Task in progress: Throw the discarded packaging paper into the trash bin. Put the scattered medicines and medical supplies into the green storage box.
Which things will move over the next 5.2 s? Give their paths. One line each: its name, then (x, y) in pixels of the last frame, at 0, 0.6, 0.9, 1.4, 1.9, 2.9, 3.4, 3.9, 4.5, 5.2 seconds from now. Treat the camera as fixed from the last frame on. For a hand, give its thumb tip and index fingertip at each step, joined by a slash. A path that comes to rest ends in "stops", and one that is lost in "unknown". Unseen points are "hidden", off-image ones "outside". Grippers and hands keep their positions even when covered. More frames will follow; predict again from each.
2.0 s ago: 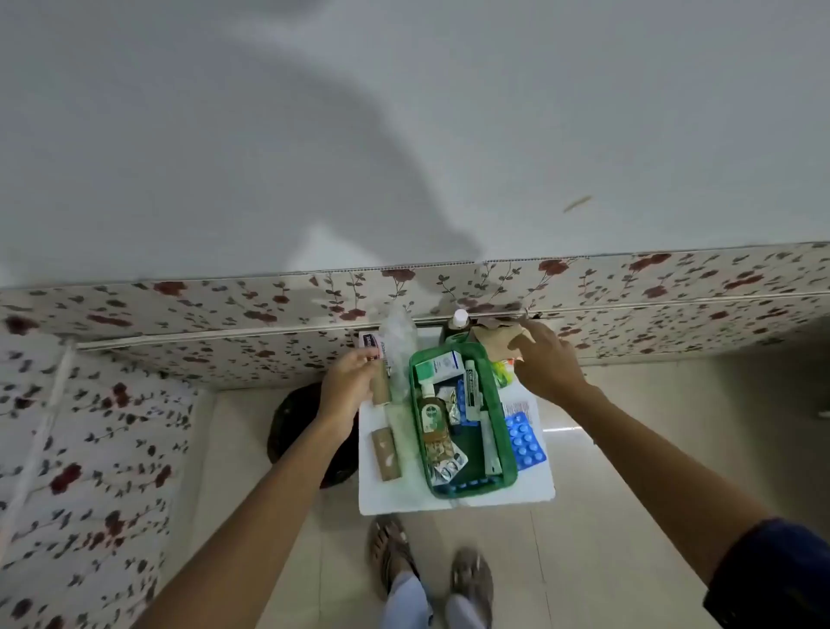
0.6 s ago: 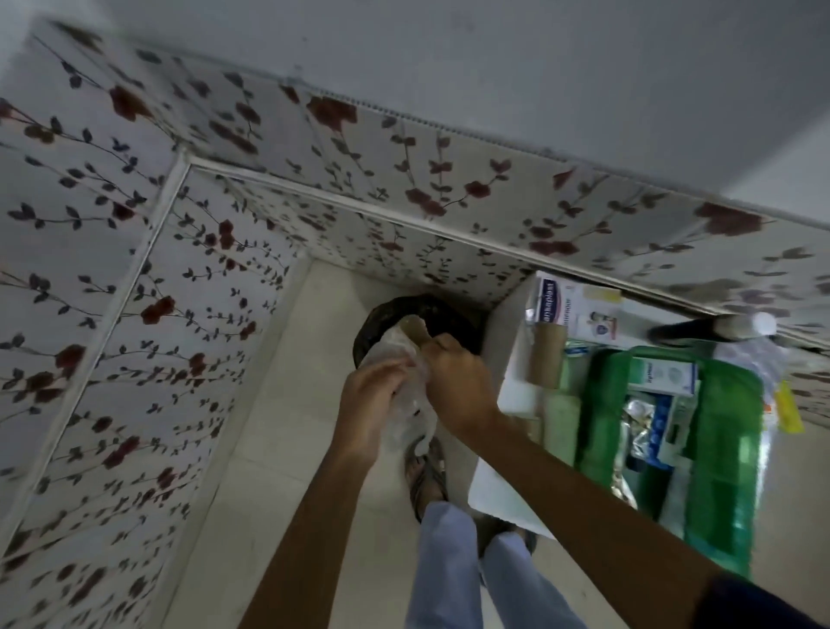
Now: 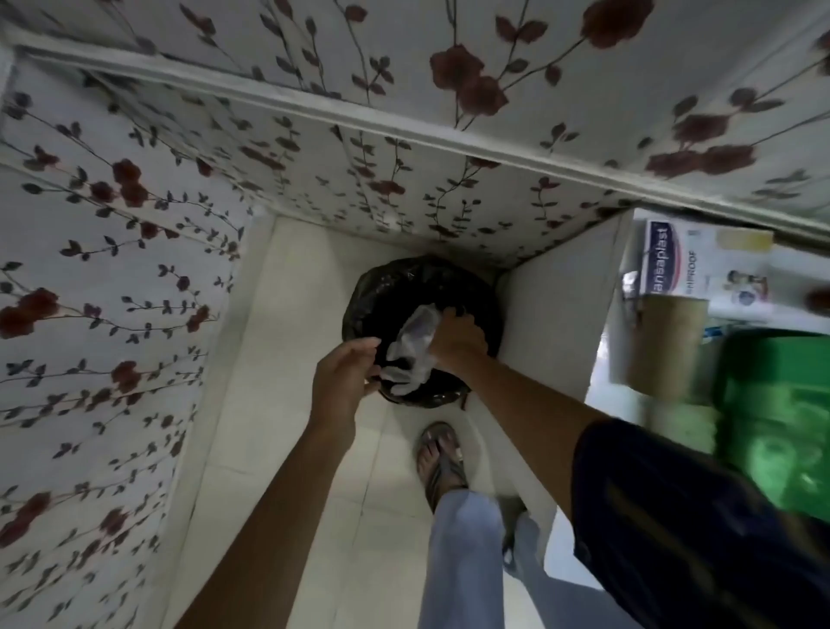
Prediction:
clear plastic wrapper: (412, 348) (477, 370) (549, 395) hidden hidden hidden hidden hidden hidden hidden
brown bandage roll: (632, 485) (632, 485) (641, 500) (685, 503) outside outside outside outside stops
white gauze roll: (682, 425) (682, 425) (682, 425) (682, 425) (682, 425) hidden hidden hidden (629, 412) (622, 448)
left hand: (372, 349)/(381, 343) (583, 380)/(600, 367) (674, 489)/(622, 448) (753, 534)/(679, 490) outside outside outside outside (693, 466)/(636, 440) (688, 495)/(693, 510)
right hand: (433, 337)/(452, 314) (741, 431)/(704, 399) outside outside outside outside outside outside outside outside

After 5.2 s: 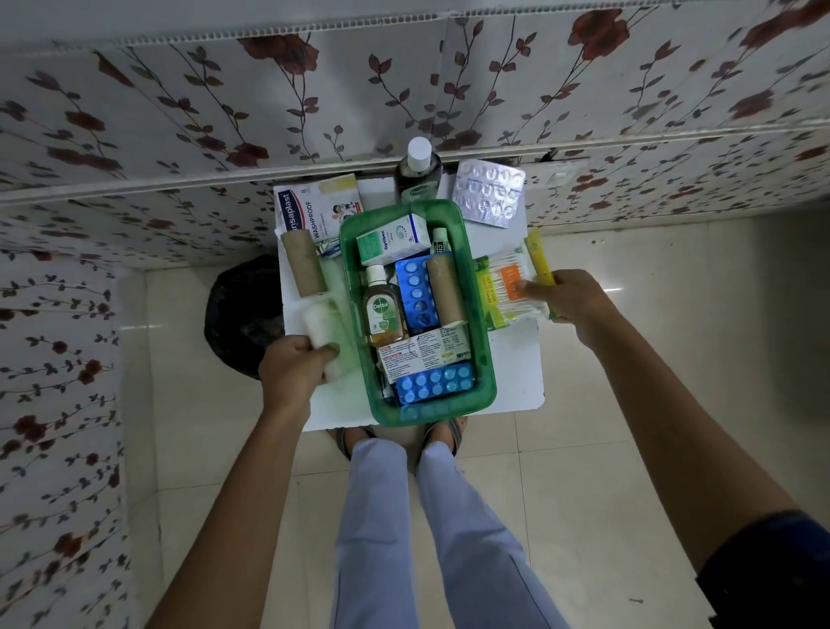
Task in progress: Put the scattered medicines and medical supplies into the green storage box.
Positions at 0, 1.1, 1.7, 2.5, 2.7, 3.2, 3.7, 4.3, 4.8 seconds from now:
brown bandage roll: (303, 262) (303, 262) (301, 253) (291, 269) (288, 279) (363, 307) (449, 370) (443, 388) (443, 388)
green and yellow cotton swab packet: (511, 284) (417, 360) stops
white gauze roll: (326, 337) (416, 287) (394, 300) hidden hidden hidden hidden hidden hidden
silver pill blister pack: (489, 192) (489, 192) (473, 187) (392, 280) (385, 284) (388, 290) (379, 258) stops
large Dettol bottle with white cap: (418, 172) (418, 172) (418, 172) (418, 172) (418, 172) (418, 172) (418, 172) (411, 173) (405, 218)
left hand: (335, 347)/(332, 353) (407, 286)/(387, 269) (317, 261)/(295, 253) (303, 270)/(298, 273) (297, 281)/(290, 279) (375, 315)/(357, 297) (435, 342)/(428, 316) (318, 228)/(297, 205) (321, 241)/(322, 217)
right hand: (519, 283)/(527, 289) (489, 277)/(480, 259) (467, 213)/(498, 169) (424, 283)/(428, 243) (418, 293)/(412, 257) (422, 291)/(405, 263) (475, 273)/(458, 251) (411, 162)/(416, 147) (419, 175)/(420, 161)

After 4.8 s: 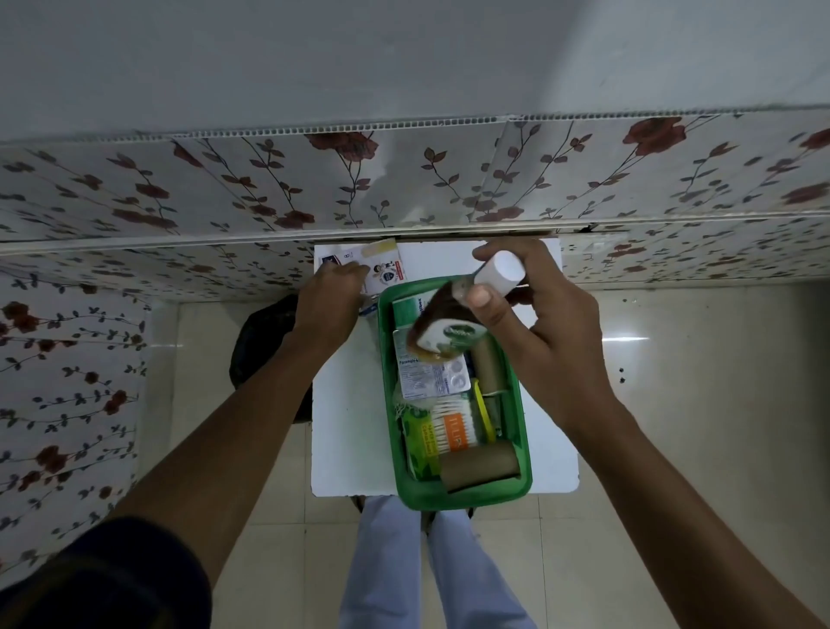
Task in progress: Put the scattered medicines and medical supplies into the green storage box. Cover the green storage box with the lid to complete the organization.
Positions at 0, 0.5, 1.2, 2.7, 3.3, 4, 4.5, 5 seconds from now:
large Dettol bottle with white cap: (456, 318) (418, 423) (416, 410) (409, 420) stops
Hansaplast plaster packet: (368, 265) (330, 257) (333, 307) (473, 434) (473, 434) (473, 434) (473, 434) hidden
crinkled silver foil medicine strips: (351, 312) (351, 312) (351, 312) (351, 281) (452, 358) (421, 377) stops
green storage box: (454, 392) (454, 392) (454, 392) (454, 392) (454, 392) (434, 385) (409, 385) (439, 386)
green lid with yellow label: hidden hidden hidden hidden hidden hidden (528, 353) (497, 371)
left hand: (356, 302)/(360, 278) (295, 265)/(296, 264) (308, 307)/(328, 306) (347, 311)/(331, 303) (381, 362)/(382, 346) (360, 391)/(373, 375) (338, 391)/(352, 365) (381, 383)/(376, 353)
right hand: (474, 278)/(472, 257) (395, 372)/(403, 343) (422, 395)/(434, 343) (504, 296)/(488, 290) (472, 329)/(481, 277) (499, 383)/(510, 359) (545, 352)/(549, 321) (468, 373)/(491, 325)

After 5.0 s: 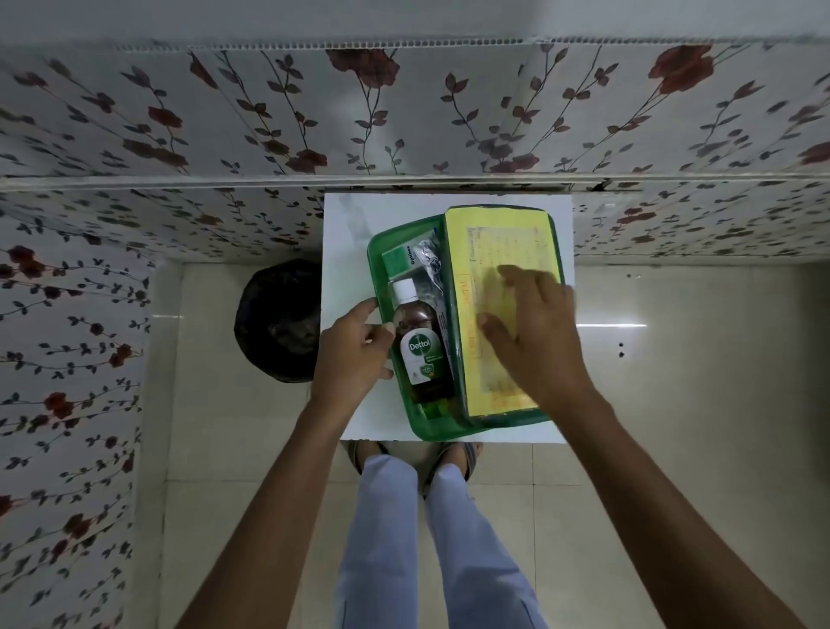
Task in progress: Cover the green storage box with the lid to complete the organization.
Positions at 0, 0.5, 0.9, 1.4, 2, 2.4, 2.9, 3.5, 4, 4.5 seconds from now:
green storage box: (447, 327) (446, 334) (444, 331) (462, 321) (466, 318) stops
green lid with yellow label: (506, 313) (456, 320) (446, 323) (463, 314) stops
left hand: (390, 323)/(385, 296) (381, 292)/(388, 280) (403, 308)/(402, 296) (418, 292)/(415, 284) (427, 232)/(411, 217) (425, 294)/(420, 288) (427, 346)/(418, 317) (430, 390)/(401, 337) (425, 383)/(408, 329) (429, 380)/(415, 346)
right hand: (478, 314)/(501, 268) (436, 321)/(486, 237) (434, 325)/(481, 244) (459, 315)/(505, 245) (497, 212)/(508, 206) (500, 297)/(513, 273) (495, 365)/(511, 318) (497, 399)/(516, 339) (499, 398)/(516, 338) (503, 388)/(530, 340)

